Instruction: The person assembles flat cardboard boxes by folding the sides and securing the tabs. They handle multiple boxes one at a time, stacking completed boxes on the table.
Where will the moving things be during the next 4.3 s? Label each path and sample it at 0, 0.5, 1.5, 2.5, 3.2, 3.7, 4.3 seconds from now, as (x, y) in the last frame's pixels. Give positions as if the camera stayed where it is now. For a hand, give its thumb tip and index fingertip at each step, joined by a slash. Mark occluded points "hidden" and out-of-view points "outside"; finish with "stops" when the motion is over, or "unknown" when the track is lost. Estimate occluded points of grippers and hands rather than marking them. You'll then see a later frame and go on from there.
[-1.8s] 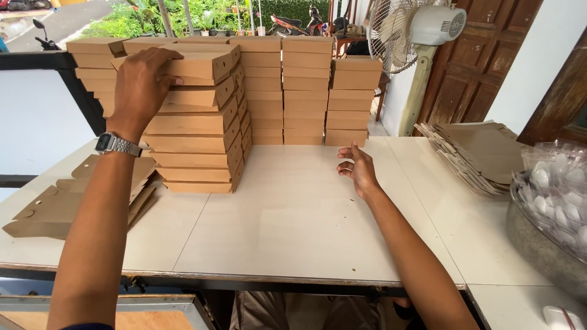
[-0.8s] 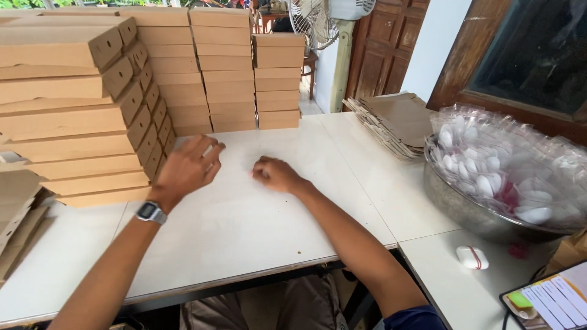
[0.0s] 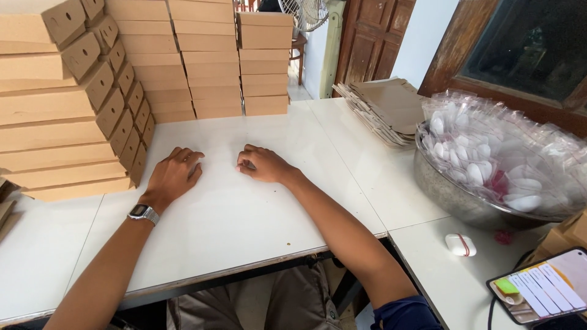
flat brown cardboard box blank: (391, 105) (391, 105) (390, 106) (363, 102) (300, 180) (295, 190) (286, 173)
left hand: (198, 166)/(201, 159) (193, 169)/(197, 160) (191, 172)/(195, 165) (187, 169)/(193, 166) (207, 168)/(210, 162) (224, 184)/(232, 165) (241, 196)/(241, 187)
right hand: (241, 169)/(242, 168) (287, 125)/(289, 117) (374, 130)/(387, 133) (395, 34)/(397, 20) (295, 162)/(276, 153) (294, 185)/(287, 185) (327, 115)/(335, 123)

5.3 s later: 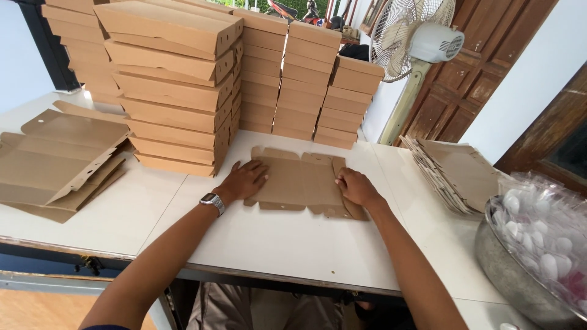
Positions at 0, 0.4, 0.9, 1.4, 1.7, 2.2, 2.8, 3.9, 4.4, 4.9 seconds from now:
left hand: (267, 176)/(269, 167) (269, 177)/(268, 165) (269, 176)/(278, 169) (275, 182)/(278, 171) (279, 183)/(291, 178) (287, 192)/(294, 182) (285, 176)/(282, 163) (287, 173)/(285, 165) (267, 169)/(266, 161) (289, 159)/(282, 151)
right hand: (337, 181)/(340, 180) (332, 171)/(337, 169) (337, 177)/(346, 171) (328, 184)/(337, 177) (364, 170)/(361, 166) (304, 179)/(304, 169) (297, 186)/(301, 173) (293, 186)/(299, 187) (284, 201)/(291, 173) (317, 149)/(318, 144)

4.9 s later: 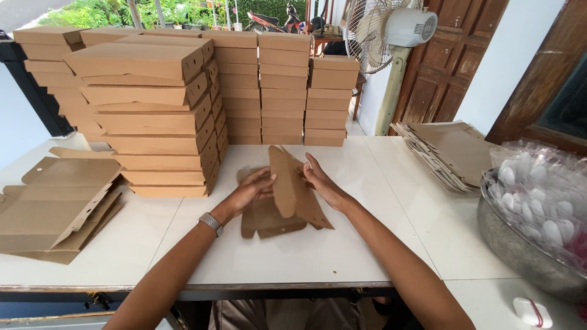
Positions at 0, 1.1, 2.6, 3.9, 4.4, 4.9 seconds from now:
flat brown cardboard box blank: (286, 197) (293, 194) (267, 195) (270, 200) stops
left hand: (278, 175)/(272, 167) (290, 208)/(282, 192) (226, 156)/(233, 149) (286, 197)/(288, 187) (280, 192)/(276, 180) (269, 188)/(257, 176)
right hand: (303, 161)/(307, 154) (341, 147)/(320, 164) (289, 203)/(291, 182) (285, 205)/(294, 182) (294, 216)/(299, 183) (301, 209)/(306, 185)

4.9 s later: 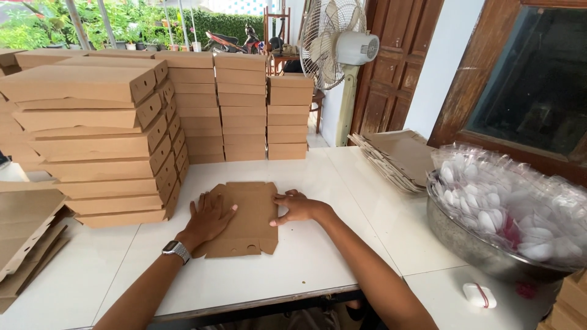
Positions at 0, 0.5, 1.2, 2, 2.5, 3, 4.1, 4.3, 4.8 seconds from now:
flat brown cardboard box blank: (240, 218) (239, 222) (262, 208) (251, 199) (265, 196) (269, 194) (264, 203) (267, 200) (261, 207)
left hand: (236, 207)/(223, 196) (237, 198)/(230, 188) (255, 240)/(255, 209) (247, 220)/(248, 210) (243, 210)/(243, 202) (248, 209)/(247, 196) (211, 170)/(220, 170) (214, 174)/(203, 174) (222, 203)/(219, 187)
right hand: (270, 226)/(274, 201) (270, 209)/(275, 195) (293, 187)/(301, 194) (296, 184)/(301, 193) (290, 184)/(303, 193) (286, 176)/(295, 190) (297, 199)/(306, 187) (309, 190)/(310, 180) (304, 190)/(304, 198)

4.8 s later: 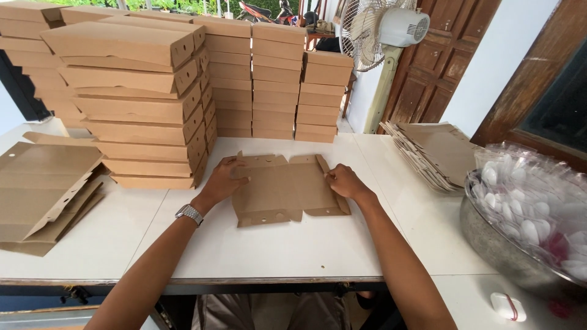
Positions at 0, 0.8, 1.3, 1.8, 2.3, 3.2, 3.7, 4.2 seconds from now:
left hand: (249, 179)/(247, 163) (249, 174)/(251, 168) (249, 174)/(250, 170) (237, 179)/(249, 167) (254, 190)/(248, 178) (264, 194)/(261, 180) stops
right hand: (332, 176)/(331, 184) (313, 172)/(320, 168) (311, 173)/(321, 167) (310, 174)/(320, 166) (312, 171)/(322, 166) (338, 183)/(339, 175) (360, 201)/(348, 191) (346, 200)/(341, 182)

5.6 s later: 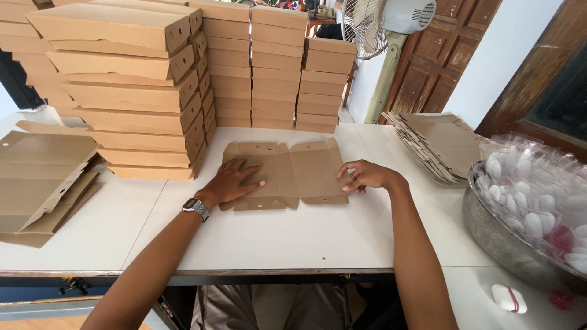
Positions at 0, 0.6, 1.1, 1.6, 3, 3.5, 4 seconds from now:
left hand: (264, 183)/(260, 168) (264, 182)/(258, 168) (263, 181)/(258, 167) (263, 182)/(258, 167) (266, 184)/(261, 171) (267, 183)/(263, 170) (270, 190)/(280, 175)
right hand: (345, 192)/(339, 178) (345, 192)/(348, 177) (343, 177)/(346, 174) (323, 212)/(316, 188) (319, 184)/(328, 184) (326, 182)/(338, 187) (322, 183)/(330, 179)

